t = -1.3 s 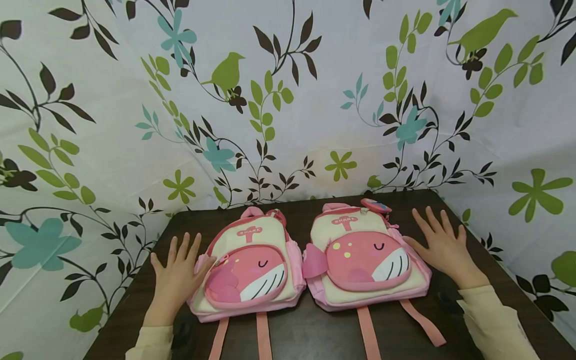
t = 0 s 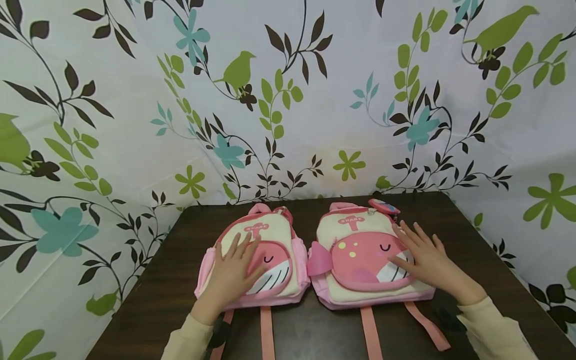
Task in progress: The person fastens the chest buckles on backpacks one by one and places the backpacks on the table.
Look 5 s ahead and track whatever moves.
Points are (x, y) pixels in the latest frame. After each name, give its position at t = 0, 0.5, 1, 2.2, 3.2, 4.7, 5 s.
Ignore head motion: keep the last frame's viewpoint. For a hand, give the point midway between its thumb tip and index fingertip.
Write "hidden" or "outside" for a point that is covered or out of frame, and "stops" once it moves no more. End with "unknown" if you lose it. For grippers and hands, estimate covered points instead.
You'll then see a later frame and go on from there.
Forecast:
pink whale backpack: (371, 257) (371, 257) (371, 257) (369, 245) (352, 234) (363, 225) (364, 227)
left hand: (261, 256) (316, 275) (329, 285) (320, 244) (321, 212) (385, 255) (373, 269)
right hand: (392, 246) (367, 279) (365, 288) (373, 265) (364, 261) (403, 238) (407, 238)

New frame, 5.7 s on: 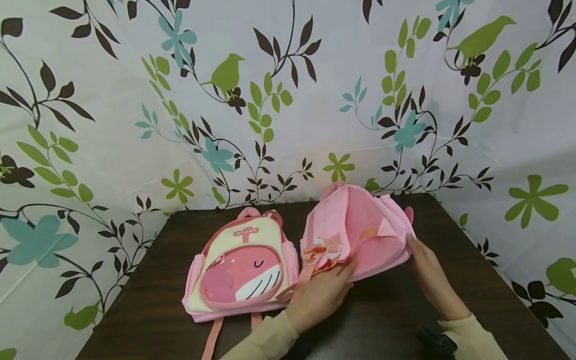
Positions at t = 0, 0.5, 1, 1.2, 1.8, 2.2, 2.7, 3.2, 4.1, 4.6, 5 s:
pink whale backpack: (355, 233) (354, 244) (354, 245) stops
left hand: (356, 278) (354, 288) (363, 298) (368, 305) (359, 275) (333, 242) (333, 249) (332, 261) (330, 267) (330, 258) (330, 249)
right hand: (404, 239) (405, 243) (406, 248) (407, 247) (416, 227) (393, 218) (359, 242) (346, 260) (345, 265) (349, 262) (353, 256)

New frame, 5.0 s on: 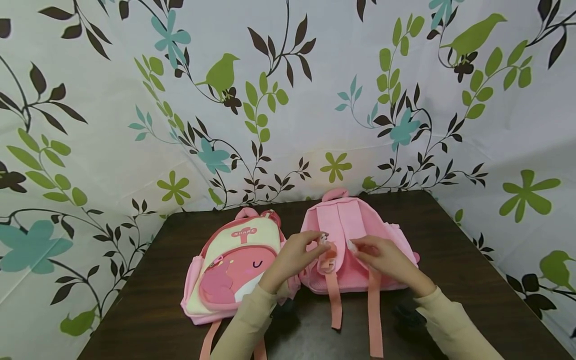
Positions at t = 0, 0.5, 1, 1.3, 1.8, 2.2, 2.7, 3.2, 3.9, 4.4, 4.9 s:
left hand: (329, 248) (337, 251) (334, 258) (338, 260) (340, 261) (339, 264) (338, 267) (340, 264) stops

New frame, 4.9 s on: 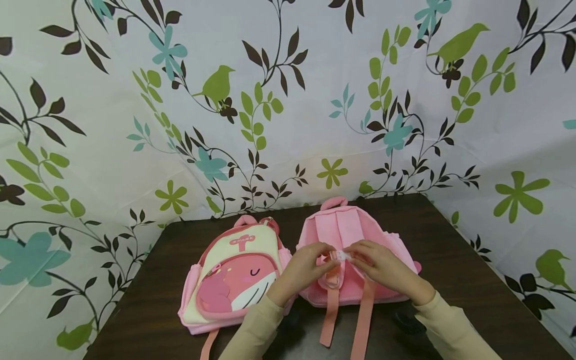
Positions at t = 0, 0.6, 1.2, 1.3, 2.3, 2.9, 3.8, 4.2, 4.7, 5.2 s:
left hand: (338, 264) (341, 265) (341, 265) (341, 265) (340, 263) (340, 262) (340, 262) (341, 263) (342, 268) (342, 276)

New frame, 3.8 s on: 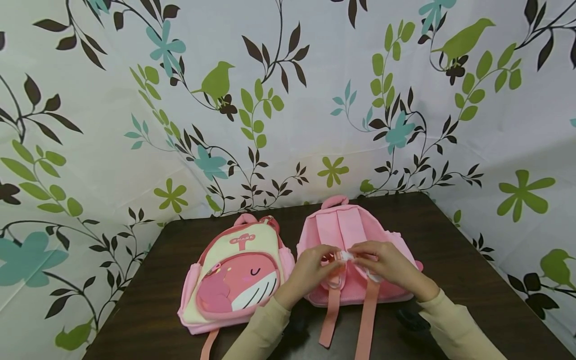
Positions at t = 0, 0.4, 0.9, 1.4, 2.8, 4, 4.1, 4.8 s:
pink whale backpack: (355, 254) (354, 254) (354, 255) (354, 255) (368, 255) stops
left hand: (341, 262) (343, 263) (344, 268) (343, 276) (363, 277) (314, 253) (305, 253) (279, 283)
right hand: (352, 262) (351, 263) (351, 266) (350, 273) (368, 277) (361, 237) (355, 228) (310, 209)

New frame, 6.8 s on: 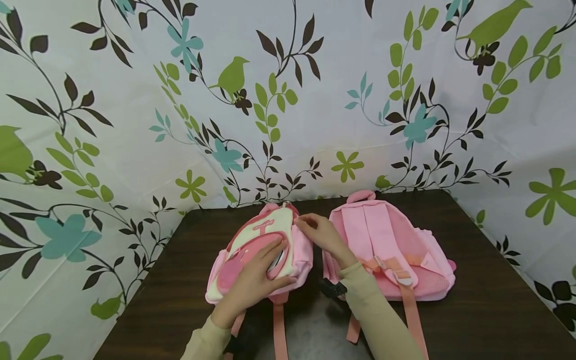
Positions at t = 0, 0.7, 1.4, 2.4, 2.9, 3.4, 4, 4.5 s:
pink whale backpack: (263, 255) (282, 247) (269, 247) (261, 244) (258, 240) (251, 239) (248, 239) (243, 241)
left hand: (288, 264) (287, 231) (268, 225) (235, 213) (217, 206) (208, 204) (204, 206) (205, 213)
right hand: (295, 222) (312, 199) (295, 205) (296, 205) (290, 215) (278, 226) (274, 235) (269, 238)

